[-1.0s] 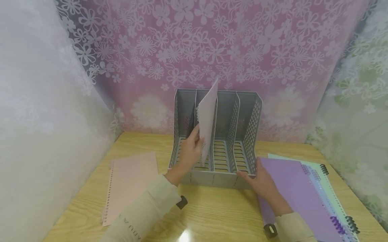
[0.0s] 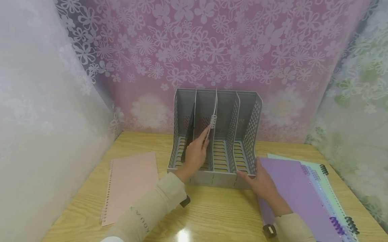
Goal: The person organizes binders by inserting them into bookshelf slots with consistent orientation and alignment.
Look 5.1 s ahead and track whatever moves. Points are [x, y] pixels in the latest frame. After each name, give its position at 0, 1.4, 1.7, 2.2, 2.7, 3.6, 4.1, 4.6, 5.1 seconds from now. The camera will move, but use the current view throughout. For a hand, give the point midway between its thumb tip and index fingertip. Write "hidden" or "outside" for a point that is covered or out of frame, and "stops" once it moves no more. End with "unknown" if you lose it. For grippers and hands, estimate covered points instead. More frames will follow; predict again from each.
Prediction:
left hand: [213, 133] [217, 139] [216, 140] [218, 143] [211, 149] [175, 154] [154, 158] [137, 162] [126, 163]

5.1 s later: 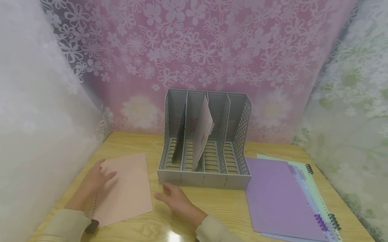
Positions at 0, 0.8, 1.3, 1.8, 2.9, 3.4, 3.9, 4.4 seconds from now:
peach spiral notebook: [124, 188] [124, 188] [126, 188] [124, 192] [125, 183] [133, 174] [137, 170] [152, 168]
left hand: [115, 165] [108, 165] [106, 169] [109, 178] [111, 168] [114, 160] [121, 155] [136, 153]
right hand: [164, 188] [162, 184] [160, 186] [159, 186] [154, 183] [159, 175] [170, 173] [187, 174]

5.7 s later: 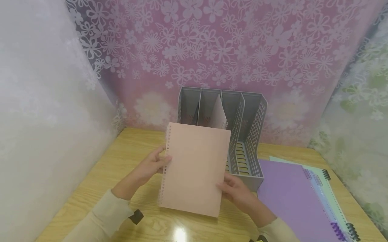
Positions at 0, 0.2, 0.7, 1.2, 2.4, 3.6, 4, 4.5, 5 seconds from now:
peach spiral notebook: [195, 169] [196, 173] [193, 171] [184, 153] [175, 135] [192, 125] [197, 121] [205, 120] [212, 123]
left hand: [178, 152] [179, 159] [176, 160] [167, 148] [161, 135] [182, 129] [189, 127] [202, 127] [212, 129]
right hand: [218, 179] [219, 180] [228, 176] [249, 162] [254, 165] unknown

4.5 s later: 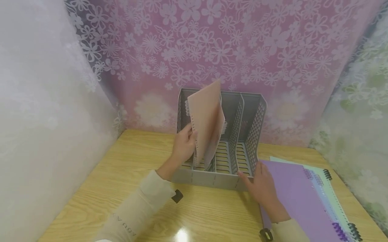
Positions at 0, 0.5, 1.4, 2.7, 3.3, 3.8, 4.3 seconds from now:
peach spiral notebook: [204, 121] [211, 123] [215, 130] stops
left hand: [202, 128] [212, 129] [216, 136] [216, 140] [214, 141] [220, 143] [240, 169]

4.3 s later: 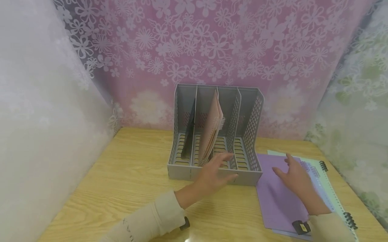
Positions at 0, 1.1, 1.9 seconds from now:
left hand: [239, 165] [255, 193] [262, 194]
right hand: [284, 160] [303, 168] [305, 173]

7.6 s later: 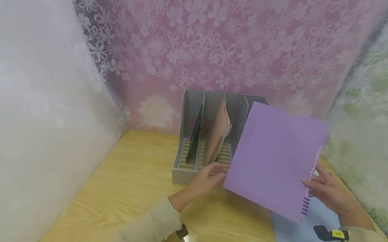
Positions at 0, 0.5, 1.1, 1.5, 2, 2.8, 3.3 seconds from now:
purple spiral notebook: [276, 160] [279, 147] [277, 135] [269, 133] [260, 129] [255, 124] [250, 123]
left hand: [228, 170] [192, 150] [189, 154] [188, 157] [191, 157] [187, 159] [187, 159]
right hand: [306, 167] [307, 159] [297, 149] [286, 145] [274, 144] [269, 140] [259, 142]

